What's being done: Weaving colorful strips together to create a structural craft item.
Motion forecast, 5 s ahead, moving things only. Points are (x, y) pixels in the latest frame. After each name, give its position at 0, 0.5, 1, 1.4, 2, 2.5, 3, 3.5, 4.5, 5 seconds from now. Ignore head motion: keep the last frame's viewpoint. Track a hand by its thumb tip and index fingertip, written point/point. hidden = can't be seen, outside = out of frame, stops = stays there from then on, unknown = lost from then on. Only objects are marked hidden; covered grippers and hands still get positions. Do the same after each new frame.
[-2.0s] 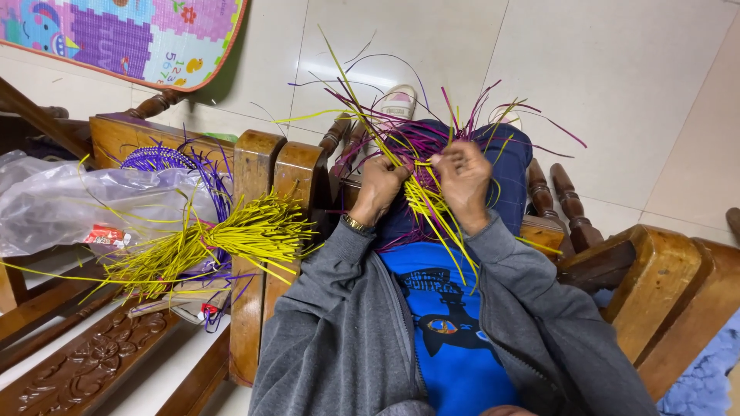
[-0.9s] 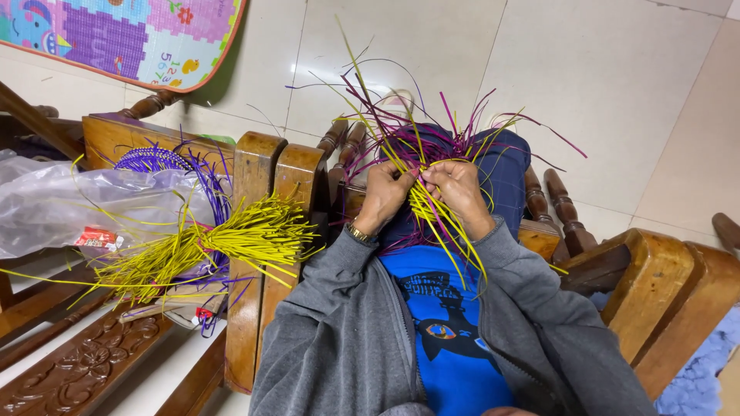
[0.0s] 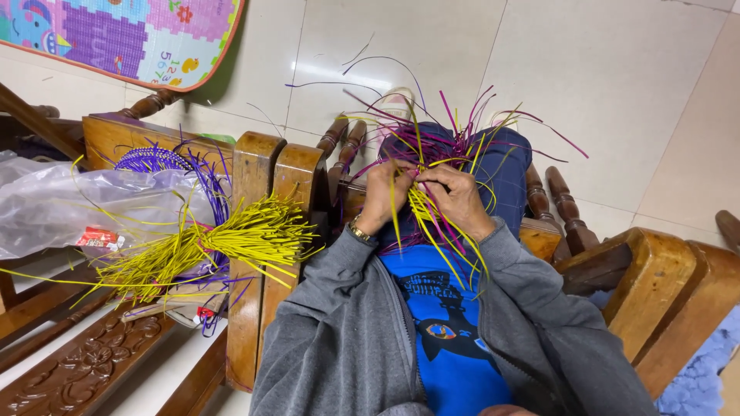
left hand: (410, 172)/(416, 169) (407, 168)/(413, 166) (408, 170)/(412, 170) (408, 169)/(411, 170) (406, 172)/(410, 172) (411, 173)/(414, 173) (403, 180)/(408, 181) (402, 178)/(405, 178) (395, 178)/(399, 188) (392, 184)/(396, 186)
right hand: (423, 182)/(416, 178) (425, 174)/(430, 165) (426, 163)/(428, 150) (420, 175)/(422, 175) (420, 186)/(418, 182) (422, 174)/(420, 173) (395, 181)/(396, 171) (409, 176)/(409, 165) (411, 176)/(406, 167) (393, 181)/(386, 175)

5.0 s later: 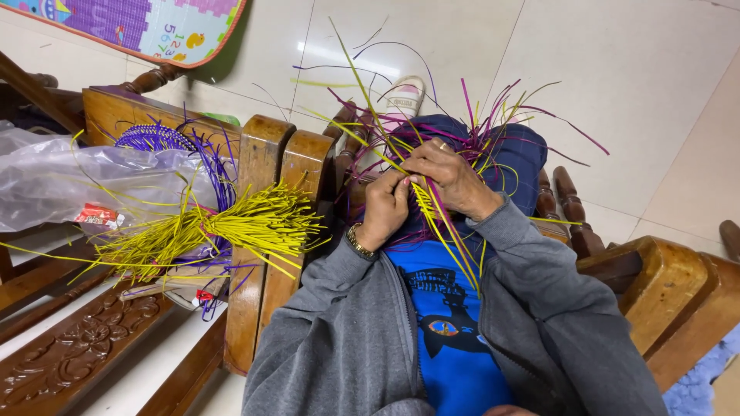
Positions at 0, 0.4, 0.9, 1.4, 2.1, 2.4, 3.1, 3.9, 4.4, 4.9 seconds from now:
left hand: (405, 178)/(410, 180) (408, 180)/(416, 179) (412, 181)/(412, 182) (408, 174)/(416, 177) (416, 175)/(424, 172) (421, 167)/(421, 170) (416, 169)/(422, 164) (410, 153)/(407, 172) (405, 161)/(410, 169) (406, 164)/(411, 177)
right hand: (409, 175)/(402, 169) (418, 182)/(409, 182) (413, 167)/(404, 174) (419, 180)/(414, 177) (418, 170)/(416, 159) (425, 173)/(422, 173) (427, 164)/(429, 166) (414, 205)/(421, 194) (410, 187)/(421, 185) (424, 182)/(427, 185)

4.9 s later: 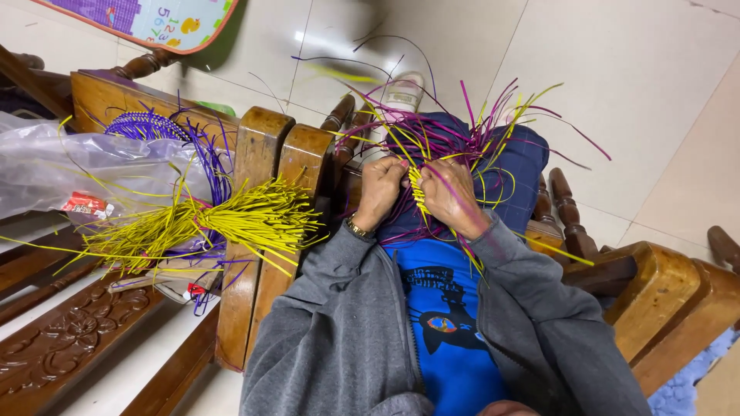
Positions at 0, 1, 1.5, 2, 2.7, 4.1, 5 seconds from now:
magenta and yellow woven piece: (420, 169) (424, 167) (422, 168) (439, 185) (441, 172) (455, 186) (451, 183)
single long yellow strip: hidden hidden hidden hidden (283, 208) (560, 213) (560, 156)
left hand: (405, 162)/(410, 175) (416, 151)/(418, 150) (401, 170)/(385, 162) (432, 190)/(429, 182) (432, 212)/(423, 185) (453, 212)/(457, 210) (402, 214)/(405, 217)
right hand: (424, 180)/(426, 183) (422, 180)/(425, 180) (419, 183)/(424, 183) (337, 212)/(334, 203) (291, 203)/(298, 204) (508, 208)/(506, 209) (689, 123)/(681, 121)

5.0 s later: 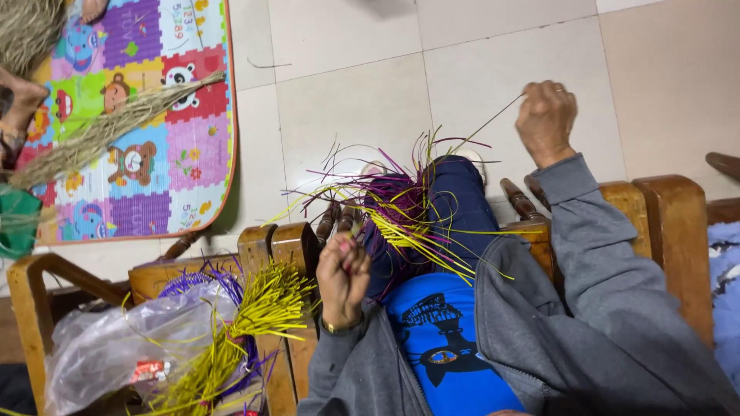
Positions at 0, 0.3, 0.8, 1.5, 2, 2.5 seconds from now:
magenta and yellow woven piece: (399, 211) (399, 211) (399, 211) (399, 211) (383, 212) (384, 211)
single long yellow strip: (445, 156) (351, 182) (371, 203) (356, 166) hidden hidden
left hand: (350, 241)/(354, 242) (351, 197)/(352, 190) (337, 188)/(341, 186) (316, 211)/(325, 203) (372, 207)/(368, 209) (374, 205)/(374, 213)
right hand: (529, 97)/(524, 98) (434, 158)/(432, 155) (392, 206)/(391, 207) (449, 124)/(452, 114) (377, 213)/(383, 216) (385, 213)/(388, 217)

